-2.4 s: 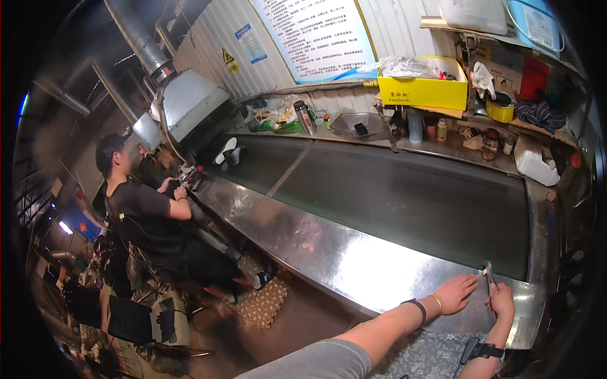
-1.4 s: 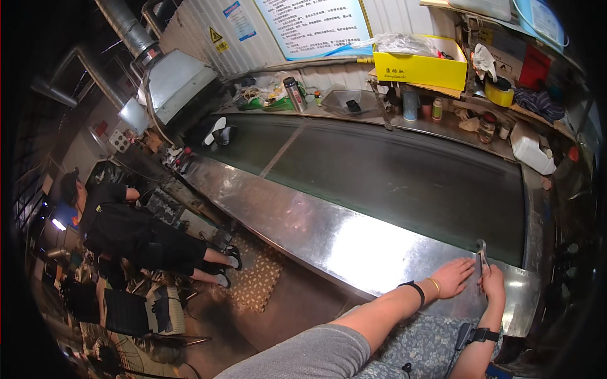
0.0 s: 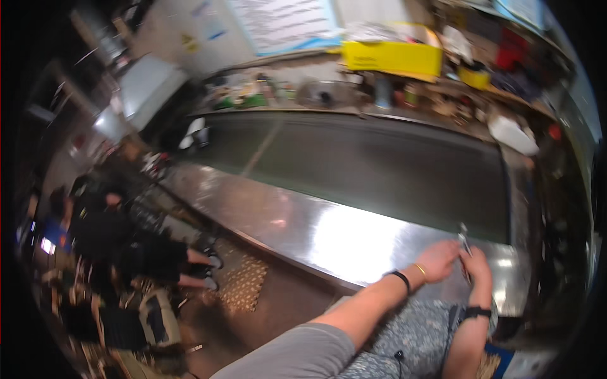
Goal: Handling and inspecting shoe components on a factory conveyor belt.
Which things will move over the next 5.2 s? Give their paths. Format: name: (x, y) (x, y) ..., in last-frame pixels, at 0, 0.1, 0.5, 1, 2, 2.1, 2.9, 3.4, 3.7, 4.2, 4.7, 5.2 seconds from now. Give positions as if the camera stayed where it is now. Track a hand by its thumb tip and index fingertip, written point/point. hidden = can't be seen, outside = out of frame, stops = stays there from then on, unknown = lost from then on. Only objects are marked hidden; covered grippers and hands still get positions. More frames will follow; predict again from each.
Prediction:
metal lasting pliers: (465, 244) (461, 241) (461, 241) (462, 235) (469, 224) (470, 224) (478, 258) (484, 271) stops
black boot with white insole: hidden hidden hidden hidden hidden hidden (291, 219) (291, 219) (291, 219) (291, 219) (338, 250) (468, 346)
left hand: (448, 267)/(456, 248) (444, 265)/(453, 247) (448, 267)/(455, 249) (449, 261)/(456, 243) (449, 266)/(456, 247) (449, 267)/(456, 248) (447, 269)/(454, 249) (451, 268)/(458, 249) (447, 266)/(455, 249) (278, 219)/(262, 217) (318, 283)/(311, 237) (409, 376)/(439, 326)
right hand: (460, 250)/(463, 257) (456, 248)/(459, 256) (457, 249)/(461, 256) (459, 245)/(462, 253) (464, 240)/(466, 247) (466, 239)/(469, 246) (482, 274)/(491, 264) (483, 309)/(487, 302) (450, 322)/(455, 321) (453, 320)/(456, 320) (454, 325)/(455, 324) (501, 333)/(519, 317)

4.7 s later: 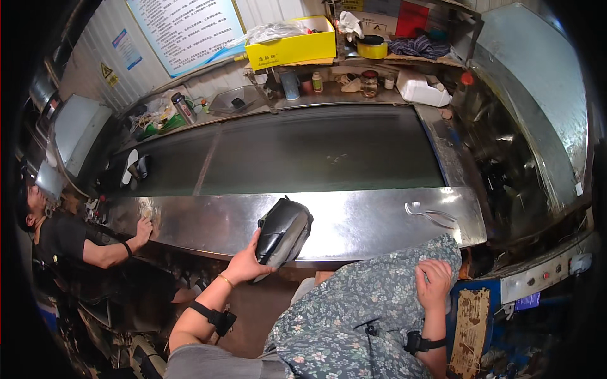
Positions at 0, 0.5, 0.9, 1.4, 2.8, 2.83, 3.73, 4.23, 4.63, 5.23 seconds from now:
black boot with white insole: (283, 233) (440, 276) (425, 320) (438, 308) (443, 290) (442, 290) (426, 296) (415, 305) (415, 315) (417, 301)
left hand: (274, 270)/(255, 228) (395, 326)/(402, 271) (443, 305)/(466, 264) (446, 295)/(468, 261) (445, 289)/(453, 261) (445, 288)/(453, 260) (418, 278)/(418, 266) (428, 243)/(439, 249) (452, 285)/(458, 267) (445, 298)/(460, 257)
right hand: (419, 269)/(421, 268) (468, 256)/(481, 237) (458, 289)/(467, 276) (463, 295)/(474, 276) (449, 309)/(450, 300) (449, 306)/(451, 297) (412, 304)/(447, 290) (412, 316)/(443, 299) (465, 280)/(457, 265) (463, 274)/(462, 256)

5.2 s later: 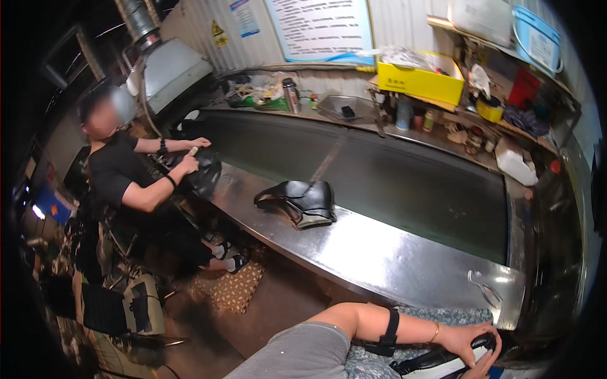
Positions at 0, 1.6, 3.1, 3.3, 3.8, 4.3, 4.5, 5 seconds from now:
black boot with white insole: (446, 361) (441, 373) (537, 277) stops
black boot with white insole: (299, 202) (299, 202) (308, 208) (318, 221) (459, 326) (441, 378) (439, 373) (445, 366)
left hand: (466, 366)/(493, 334) (460, 305)/(470, 284) (283, 204)/(269, 200) (306, 255)/(294, 237) (420, 298)/(432, 306) (495, 331)/(484, 343) (473, 349)/(488, 336) (473, 353)/(493, 330)
right hand: (490, 350)/(496, 334) outside unknown

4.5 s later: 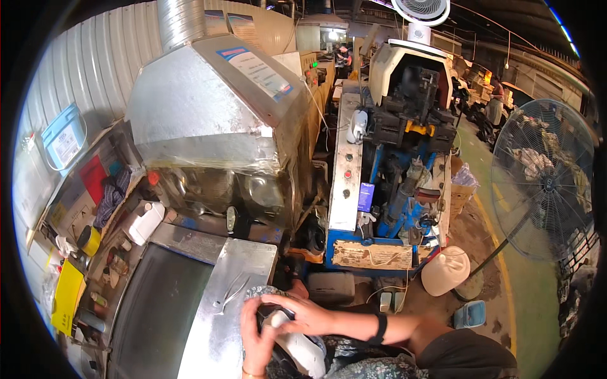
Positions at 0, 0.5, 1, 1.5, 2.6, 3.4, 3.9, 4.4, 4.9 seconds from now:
black boot with white insole: (298, 347) (284, 336) (273, 337) (269, 341) (265, 354) (258, 352) (317, 333) (246, 315) (201, 212)
left hand: (268, 322)/(257, 305) (271, 322)/(250, 302) (264, 320)/(241, 301) (240, 319)/(242, 310) (241, 309)/(249, 301) (269, 332)/(241, 301) (324, 349)/(314, 317) (226, 327)/(214, 320) (231, 324)/(220, 315)
right hand: (279, 332)/(269, 302) (303, 304)/(292, 319) (289, 315)/(287, 318) (295, 335)/(291, 313) (287, 308)/(278, 302) (259, 320)/(238, 304) (350, 301)/(328, 297) (289, 283)/(276, 287) (213, 242)/(214, 233)

